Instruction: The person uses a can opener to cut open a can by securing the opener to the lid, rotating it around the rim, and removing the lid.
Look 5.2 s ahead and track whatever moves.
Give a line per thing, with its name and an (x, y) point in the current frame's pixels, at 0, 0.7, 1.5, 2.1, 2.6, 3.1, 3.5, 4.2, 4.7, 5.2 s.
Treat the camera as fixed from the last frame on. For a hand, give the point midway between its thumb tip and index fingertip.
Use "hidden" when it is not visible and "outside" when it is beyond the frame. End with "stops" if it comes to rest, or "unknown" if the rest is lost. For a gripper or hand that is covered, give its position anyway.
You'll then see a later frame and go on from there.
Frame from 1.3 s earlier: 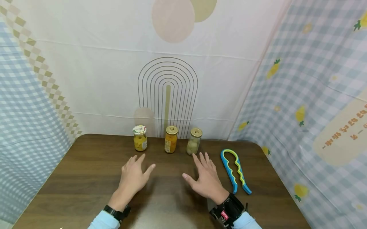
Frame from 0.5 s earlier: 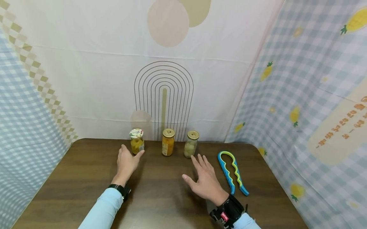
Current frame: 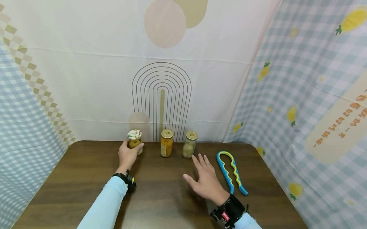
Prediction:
glass jar of yellow fruit: (135, 144) (136, 144) (136, 144) (136, 145) (139, 147) (147, 168) (148, 180) (152, 181) (151, 180) (151, 177)
white printed jar lid: (135, 134) (135, 134) (135, 134) (135, 135) (138, 136) (145, 155) (148, 168) (152, 169) (151, 167) (151, 166)
left hand: (138, 141) (140, 141) (138, 140) (139, 140) (144, 142) (151, 162) (152, 175) (157, 175) (156, 174) (156, 171)
right hand: (189, 165) (191, 167) (193, 168) (200, 168) (215, 171) (224, 179) (226, 180) (231, 186) (231, 186) (232, 180)

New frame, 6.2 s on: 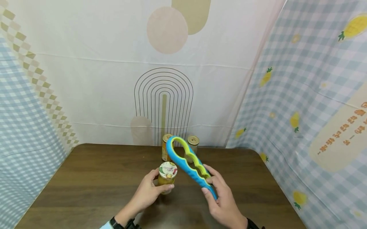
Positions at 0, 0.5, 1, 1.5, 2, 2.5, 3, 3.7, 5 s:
glass jar of yellow fruit: (166, 181) (165, 180) (165, 180) (165, 180) (163, 177) (163, 174) (162, 174) (162, 178) hidden
white printed jar lid: (168, 170) (170, 167) (172, 167) (172, 167) (170, 165) (169, 162) (167, 162) (167, 165) (167, 167)
blue and green jar opener: (192, 165) (175, 170) (176, 170) (176, 170) (173, 167) (171, 164) (171, 163) (170, 165) (170, 167)
left hand: (173, 176) (173, 175) (174, 176) (173, 174) (170, 171) (169, 169) (169, 168) (171, 171) (170, 174)
right hand: (205, 186) (192, 188) (191, 186) (185, 175) (180, 170) (174, 168) (174, 168) stops

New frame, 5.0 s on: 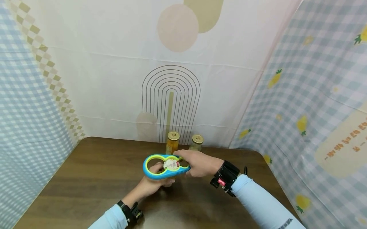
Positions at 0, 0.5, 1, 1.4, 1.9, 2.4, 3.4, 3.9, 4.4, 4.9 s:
glass jar of yellow fruit: hidden hidden hidden (167, 177) (159, 175) (157, 174) (147, 156) (148, 146) stops
white printed jar lid: (171, 165) (169, 163) (171, 164) (174, 162) (185, 162) (185, 163) (186, 166) (187, 164) (187, 164) (185, 161)
blue and green jar opener: (175, 165) (173, 163) (175, 164) (178, 161) (188, 163) (189, 163) (190, 166) (191, 164) (190, 164) (188, 162)
left hand: (174, 171) (173, 169) (175, 171) (173, 172) (165, 172) (163, 170) (151, 153) (151, 143) (151, 144) (147, 143)
right hand: (180, 164) (178, 161) (179, 162) (183, 160) (193, 162) (194, 162) (195, 165) (196, 164) (195, 164) (192, 162)

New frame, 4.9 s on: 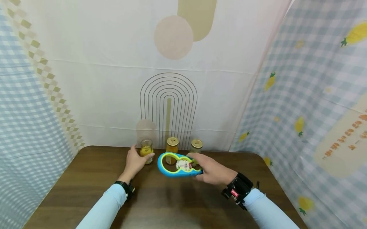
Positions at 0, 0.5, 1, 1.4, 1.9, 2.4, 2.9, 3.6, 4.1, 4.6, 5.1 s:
white printed jar lid: (184, 165) (188, 167) (187, 167) (186, 169) (185, 168) (183, 171) (181, 173) (182, 173) (180, 174) (159, 185) (154, 188)
blue and green jar opener: (188, 166) (191, 167) (191, 168) (189, 169) (188, 169) (186, 171) (185, 172) (185, 173) (185, 173) (195, 172) (193, 171)
left hand: (147, 149) (147, 162) (146, 171) (148, 174) (161, 170) (175, 161) (180, 164) (181, 167) (182, 169) (167, 183) (162, 189)
right hand: (191, 166) (194, 167) (194, 169) (192, 169) (192, 170) (189, 171) (187, 172) (185, 175) (189, 173) (197, 173) (197, 173)

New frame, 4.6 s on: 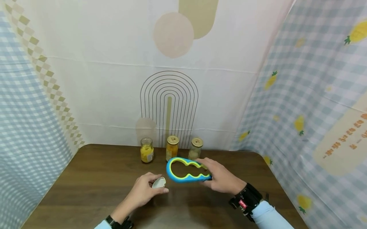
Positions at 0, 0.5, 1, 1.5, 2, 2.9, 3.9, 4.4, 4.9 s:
white printed jar lid: (159, 183) (154, 186) (146, 187) (144, 181) (144, 173) stops
left hand: (167, 182) (162, 187) (152, 190) (149, 181) (149, 174) (149, 172) (154, 190) (155, 188) (162, 182)

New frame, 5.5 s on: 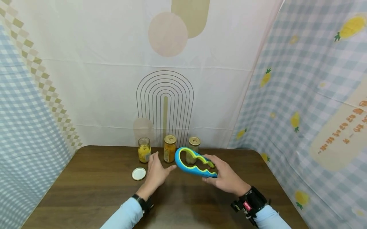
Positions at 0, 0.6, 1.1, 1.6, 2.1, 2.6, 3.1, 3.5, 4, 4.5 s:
blue and green jar opener: (201, 165) (202, 164) (201, 165) (198, 164) (196, 168) (193, 168) (186, 168) (184, 168) (185, 169) (186, 170)
gold-lidded jar of orange fruit: (170, 149) (170, 149) (170, 149) (169, 149) (169, 167) (172, 176) (176, 181) stops
left hand: (168, 158) (172, 149) unknown
right hand: (202, 168) (204, 167) (202, 169) (200, 167) (198, 170) (196, 171) (191, 171) stops

